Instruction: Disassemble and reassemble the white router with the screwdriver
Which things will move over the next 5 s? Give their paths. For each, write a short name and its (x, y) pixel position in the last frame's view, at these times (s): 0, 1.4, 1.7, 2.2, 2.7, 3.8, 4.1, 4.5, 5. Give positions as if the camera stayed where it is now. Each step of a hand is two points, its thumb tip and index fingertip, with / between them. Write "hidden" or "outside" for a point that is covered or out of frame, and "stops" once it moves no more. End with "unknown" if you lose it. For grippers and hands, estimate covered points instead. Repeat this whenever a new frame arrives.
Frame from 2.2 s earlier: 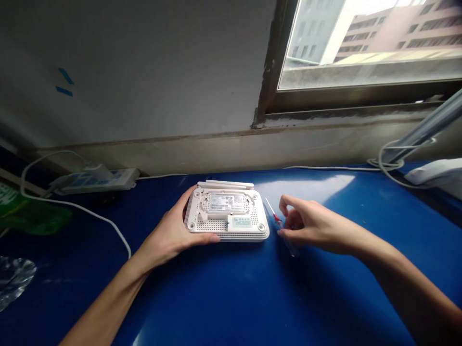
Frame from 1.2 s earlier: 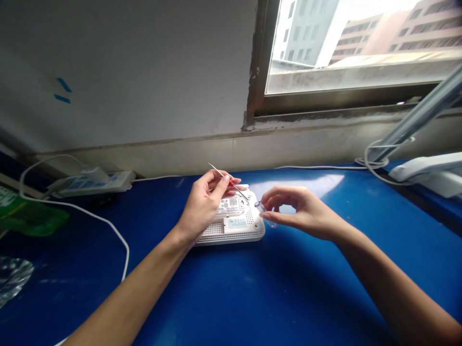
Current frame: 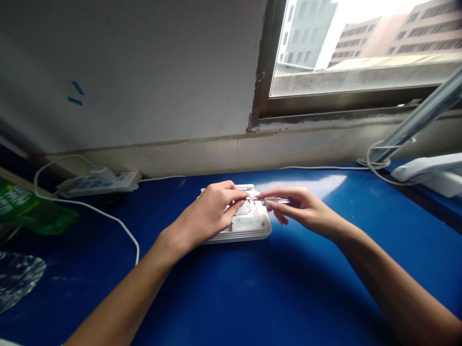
clear-handled screwdriver: (273, 200) (268, 207) (270, 206) (272, 203) (282, 182) (296, 184) (298, 183) (298, 183) (293, 177)
metal screwdriver shaft: (250, 198) hidden hidden hidden (261, 198) (287, 204) (289, 204) (290, 205) (267, 197)
small black screw: hidden hidden hidden hidden hidden hidden hidden (287, 210) (259, 201)
left hand: (244, 200)/(257, 197) (257, 205)/(242, 199) (261, 204)/(243, 197) (263, 206)/(241, 193) (252, 187)/(237, 186) (256, 238)/(257, 195) (258, 246)/(259, 197) (259, 251)/(260, 199) (249, 250)/(249, 201)
right hand: (267, 205)/(256, 201) (260, 214)/(259, 207) (263, 214)/(265, 207) (261, 214)/(263, 201) (275, 187)/(278, 175) (287, 193)/(296, 167) (287, 194)/(296, 168) (287, 193)/(296, 168) (277, 184)/(304, 163)

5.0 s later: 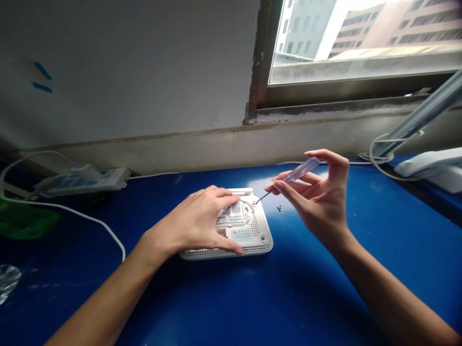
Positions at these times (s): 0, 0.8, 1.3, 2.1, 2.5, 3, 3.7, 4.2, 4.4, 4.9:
white router: (227, 224) (226, 225) (227, 225) (228, 228) (229, 235) stops
clear-handled screwdriver: (295, 175) (258, 185) (257, 185) (261, 190) (261, 195) stops
left hand: (245, 256)/(245, 200) (236, 259)/(247, 209) (228, 258)/(237, 204) (232, 264)/(240, 210) (232, 276)/(244, 214) (234, 277)/(245, 212) (233, 278)/(245, 214) (234, 277)/(244, 213) stops
right hand: (276, 183)/(306, 159) (248, 196)/(245, 169) (250, 183)/(247, 174) (253, 191)/(248, 176) (260, 189)/(248, 177) (261, 194)/(254, 185) (266, 192)/(249, 176) (263, 194)/(252, 185) (265, 192)/(248, 179) (268, 191)/(249, 176)

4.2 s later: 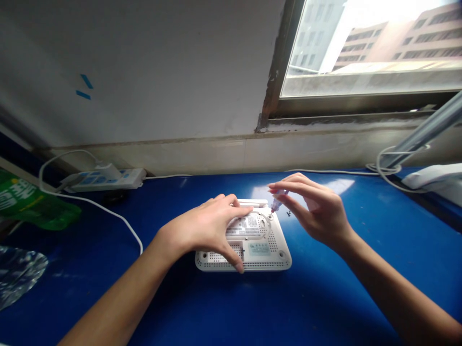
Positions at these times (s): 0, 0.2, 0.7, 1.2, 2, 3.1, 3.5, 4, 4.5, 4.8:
right hand: (277, 197)/(268, 188) (280, 196)/(265, 182) (282, 195)/(267, 180) (281, 199)/(268, 186) (274, 204)/(271, 194) (274, 210)/(264, 197) (270, 205)/(263, 190) (271, 207)/(261, 191) (269, 205)/(262, 189) (268, 209)/(262, 180)

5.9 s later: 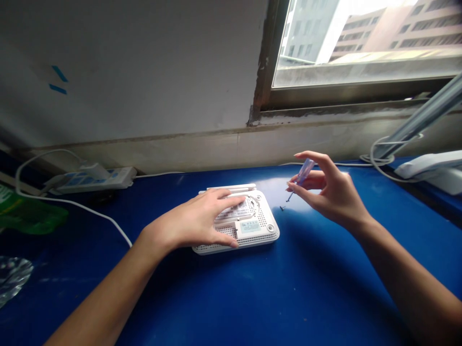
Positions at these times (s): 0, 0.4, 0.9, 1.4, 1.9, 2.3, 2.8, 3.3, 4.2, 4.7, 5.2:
clear-handled screwdriver: (302, 176) (293, 184) (288, 191) (287, 197) (280, 207) (279, 207) (277, 203) (278, 203) (278, 205) (276, 204) (274, 201)
metal screwdriver shaft: (291, 195) (274, 214) (275, 219) (274, 222) hidden hidden hidden hidden hidden hidden hidden
small black screw: (287, 201) (269, 222) (271, 228) (271, 229) (269, 228) hidden hidden hidden hidden hidden hidden
right hand: (286, 187)/(294, 157) (280, 198)/(290, 160) (277, 208)/(281, 170) (276, 214)/(277, 178) (267, 221)/(266, 193) (281, 209)/(271, 190) (279, 200)/(271, 188) (271, 206)/(266, 195) (276, 203)/(269, 191) (278, 200)/(266, 184) (282, 199)/(264, 182)

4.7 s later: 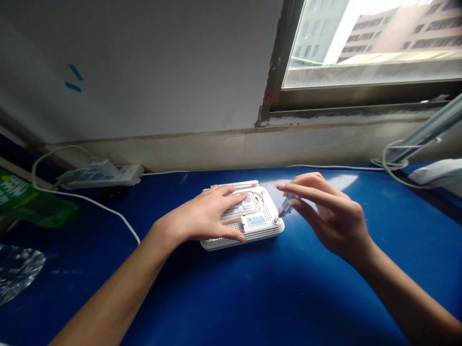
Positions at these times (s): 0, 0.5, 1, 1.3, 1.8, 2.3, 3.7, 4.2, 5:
right hand: (289, 202)/(277, 186) (293, 201)/(276, 184) (290, 203)/(281, 185) (290, 201)/(275, 183) (288, 204)/(278, 188) (282, 211)/(277, 197) (282, 209)/(278, 194) (284, 206)/(273, 192) (280, 206)/(274, 190)

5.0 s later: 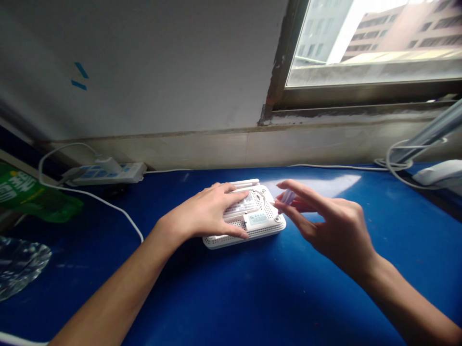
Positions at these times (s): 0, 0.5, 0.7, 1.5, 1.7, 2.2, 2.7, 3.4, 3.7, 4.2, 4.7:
white router: (243, 213) (243, 212) (243, 212) (241, 211) (241, 212) (241, 211) (241, 210) (229, 194) (229, 195) (240, 201) (241, 201)
clear-handled screwdriver: (285, 200) (284, 203) (286, 199) (282, 196) (280, 195) (280, 197) (281, 194) (303, 184) (305, 181) (302, 185) (288, 195)
metal screwdriver shaft: hidden hidden hidden hidden hidden hidden hidden (297, 205) (293, 203) (273, 211) (266, 215)
small black screw: hidden hidden hidden hidden hidden hidden hidden (294, 211) (289, 210) (265, 217) (261, 219)
left hand: (252, 237)/(251, 194) (249, 235)/(250, 193) (252, 236)/(250, 193) (251, 229)/(250, 191) (250, 231)/(249, 191) (250, 231)/(248, 190) (251, 229)/(248, 190) (241, 197)/(220, 180) (236, 234)/(243, 193) (246, 236)/(254, 204) (247, 236)/(254, 197)
right hand: (282, 205)/(277, 188) (282, 209)/(274, 193) (280, 204)/(278, 187) (276, 201)/(276, 181) (276, 204)/(271, 180) (279, 206)/(274, 182) (273, 206)/(274, 176) (291, 191)/(297, 167) (290, 190)/(302, 163) (284, 197)/(306, 165) (274, 207)/(289, 177)

